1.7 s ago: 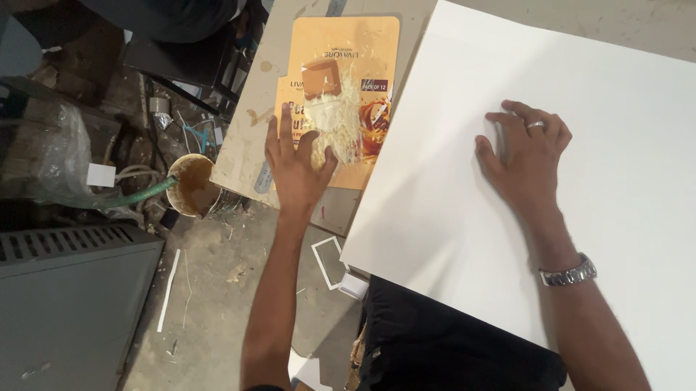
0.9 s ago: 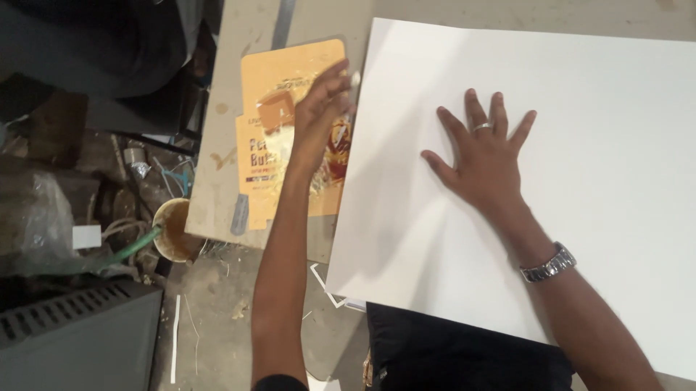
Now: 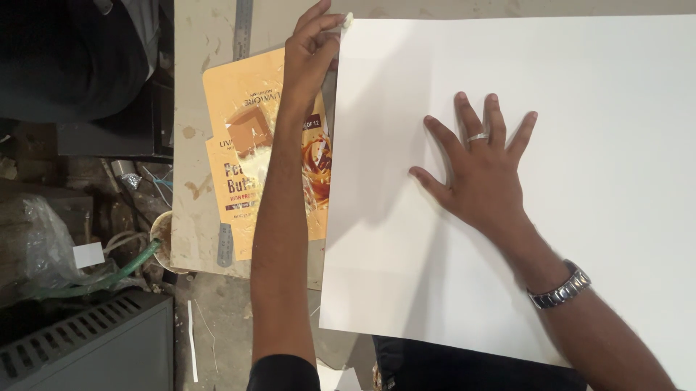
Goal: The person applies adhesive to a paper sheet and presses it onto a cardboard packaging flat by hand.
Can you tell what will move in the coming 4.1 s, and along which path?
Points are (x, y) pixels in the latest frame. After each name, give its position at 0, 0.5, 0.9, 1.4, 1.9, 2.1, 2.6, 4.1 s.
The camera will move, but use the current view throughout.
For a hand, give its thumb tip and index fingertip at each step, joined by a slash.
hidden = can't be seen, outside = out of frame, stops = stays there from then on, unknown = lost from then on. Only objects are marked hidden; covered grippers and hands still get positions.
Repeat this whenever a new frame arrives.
left hand: (336, 40)/(346, 20) (326, 42)/(338, 14) (332, 48)/(345, 32) (323, 145)/(337, 135) (327, 256)/(334, 253) (329, 300)/(335, 297) (325, 309)/(337, 291) (331, 40)/(337, 22)
right hand: (414, 172)/(432, 122) (413, 172)/(430, 122) (415, 170)/(434, 121) (416, 167)/(433, 117) (418, 163)/(439, 117) (422, 164)/(443, 114) (440, 163)/(448, 121) (414, 164)/(433, 116)

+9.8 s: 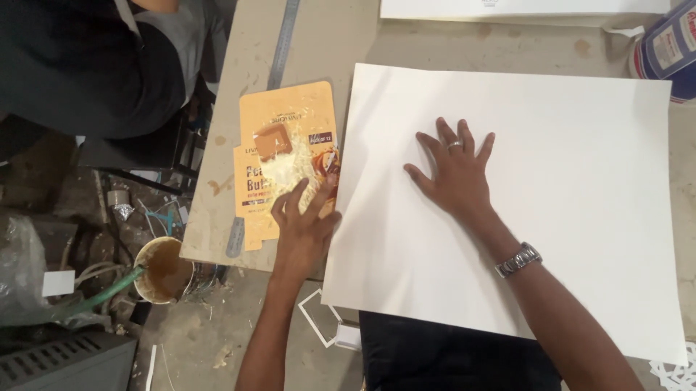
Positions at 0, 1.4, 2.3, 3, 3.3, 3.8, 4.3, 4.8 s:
large white folded paper sheet: (506, 206) (516, 233) (496, 146) outside outside outside outside (402, 36)
left hand: (333, 222)/(333, 223) (436, 347)/(436, 273) (410, 324)/(369, 320) (395, 316)/(386, 310) unknown
right hand: (408, 170)/(422, 136) (459, 307)/(465, 261) (432, 250)/(424, 201) (472, 38)/(474, 28) (479, 22)/(493, 14) (479, 14)/(490, 14) (474, 24)/(479, 8) (400, 177)/(399, 162)

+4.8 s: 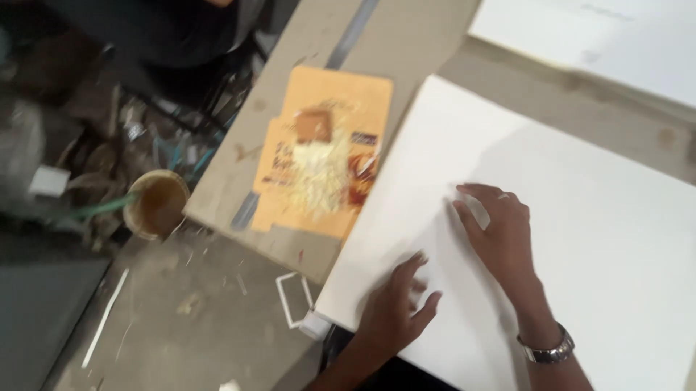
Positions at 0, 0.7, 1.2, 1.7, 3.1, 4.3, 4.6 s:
left hand: (437, 298)/(418, 254) (318, 182)/(310, 157) (320, 183)/(311, 171) (315, 209)/(312, 202) (431, 91)/(445, 80) (436, 81)/(449, 77) (427, 93)/(441, 92)
right hand: (460, 204)/(464, 189) (449, 205)/(456, 194) (452, 203)/(457, 193) (445, 204)/(477, 174) (448, 210)/(482, 179) stops

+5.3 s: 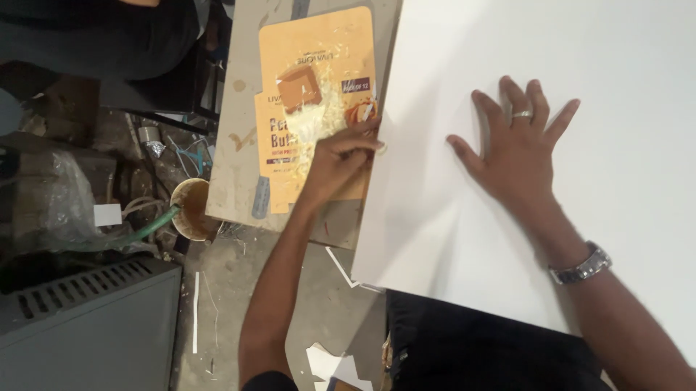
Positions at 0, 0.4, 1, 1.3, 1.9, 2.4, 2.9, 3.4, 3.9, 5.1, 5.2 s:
left hand: (366, 154)/(379, 144) (355, 247)/(365, 242) (350, 253)/(365, 247) (339, 277)/(352, 275) (385, 7)/outside (387, 26)/(405, 11) (362, 192)/(373, 182) (337, 289)/(354, 284) (442, 296)/(427, 235) (372, 115)/(375, 115) (369, 127)/(369, 131)
right hand: (451, 141)/(481, 96) (456, 141)/(489, 93) (462, 145)/(492, 98) (457, 139)/(486, 93) (453, 143)/(481, 99) (452, 143)/(481, 100) (452, 139)/(483, 94) (461, 136)/(488, 93) (464, 132)/(483, 93) (485, 260)/(502, 218) (484, 260)/(502, 218)

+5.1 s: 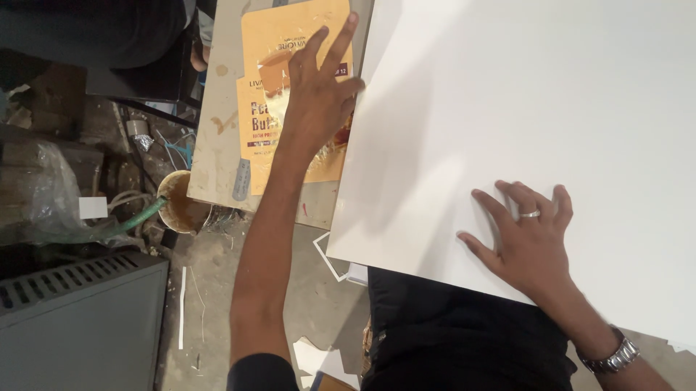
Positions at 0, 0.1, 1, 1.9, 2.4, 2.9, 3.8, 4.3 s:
large white folded paper sheet: (538, 136) (538, 136) (540, 160) (517, 82) outside outside outside outside
left hand: (351, 95)/(354, 95) (349, 107)/(348, 110) (422, 298)/(429, 232) (455, 301)/(450, 303) (391, 268)/(341, 274) (448, 245)/(404, 203) (457, 233)/(415, 202) (453, 227)/(415, 192)
right hand: (461, 237)/(478, 195) (461, 236)/(478, 195) (448, 300)/(451, 226) (480, 211)/(470, 167) (568, 13)/outside outside outside outside

